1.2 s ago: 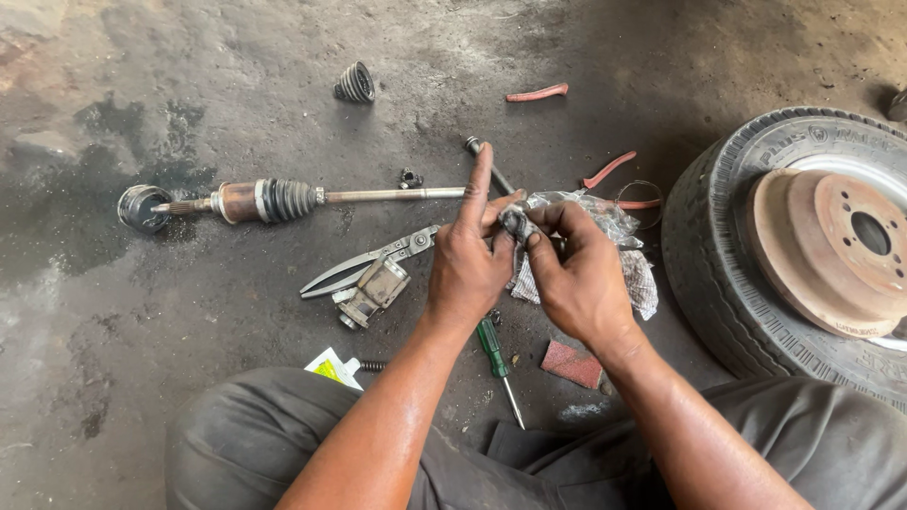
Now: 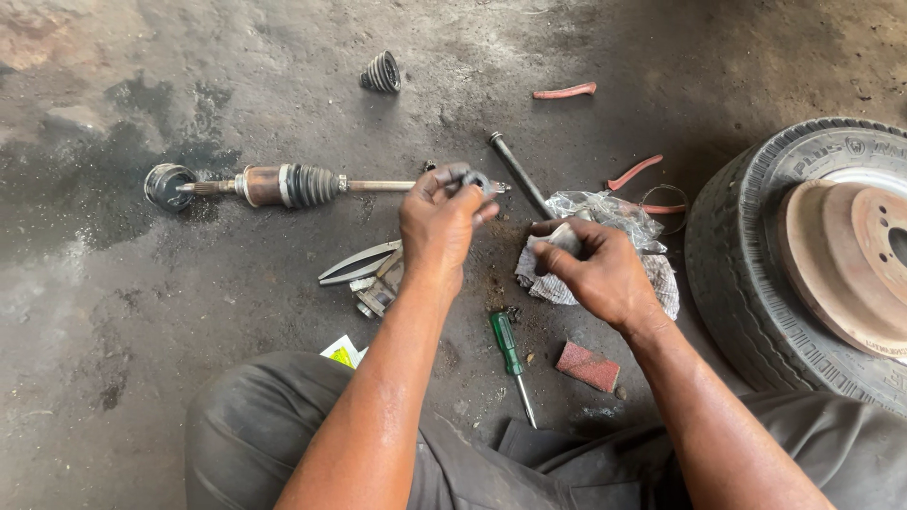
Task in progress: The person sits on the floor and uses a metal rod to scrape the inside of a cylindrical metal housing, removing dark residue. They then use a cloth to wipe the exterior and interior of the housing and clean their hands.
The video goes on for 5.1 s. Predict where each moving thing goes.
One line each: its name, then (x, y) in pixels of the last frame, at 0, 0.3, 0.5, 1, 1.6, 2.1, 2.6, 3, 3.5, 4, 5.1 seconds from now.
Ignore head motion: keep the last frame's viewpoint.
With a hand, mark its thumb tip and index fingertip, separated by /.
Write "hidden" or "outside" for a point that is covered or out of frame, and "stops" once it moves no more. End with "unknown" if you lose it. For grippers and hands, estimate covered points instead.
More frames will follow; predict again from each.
small dark cylindrical metal housing: (476, 184) (489, 195) (495, 195) (524, 213) (531, 203) (531, 198) (534, 199) (533, 210) (541, 224) (541, 225) (549, 228)
small grey folded cleaning scrap: (561, 241) (546, 256) (535, 244) (553, 211) (548, 214) (548, 210) (552, 208) (550, 208) (551, 215) (556, 215) (562, 224)
left hand: (477, 187)/(466, 172) (490, 195)/(486, 177) (494, 194)/(491, 179) (520, 213)/(535, 191) (524, 200)/(539, 178) (518, 198)/(535, 181) (525, 195)/(541, 188) (521, 195)/(547, 193) (530, 196)/(558, 220) (530, 194)/(552, 232) (536, 200)/(548, 244)
right hand: (539, 256)/(535, 238) (530, 279)/(525, 248) (532, 264)/(526, 242) (573, 220)/(568, 200) (554, 231)/(562, 206) (550, 228)/(561, 200) (552, 225)/(564, 197) (558, 223)/(566, 196) (560, 231)/(561, 200) (566, 231)/(572, 202) (569, 235)/(570, 206)

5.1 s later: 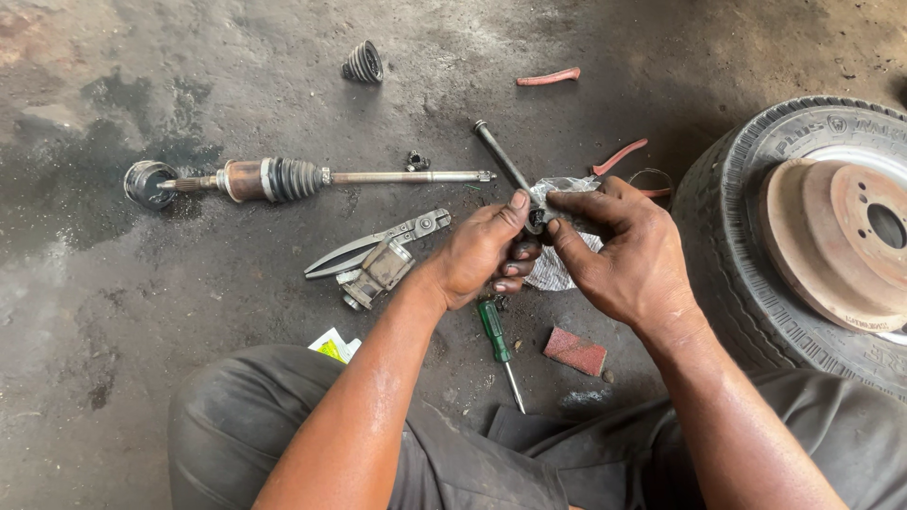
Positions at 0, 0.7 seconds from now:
left hand: (522, 192)/(536, 236) (513, 201)/(545, 217)

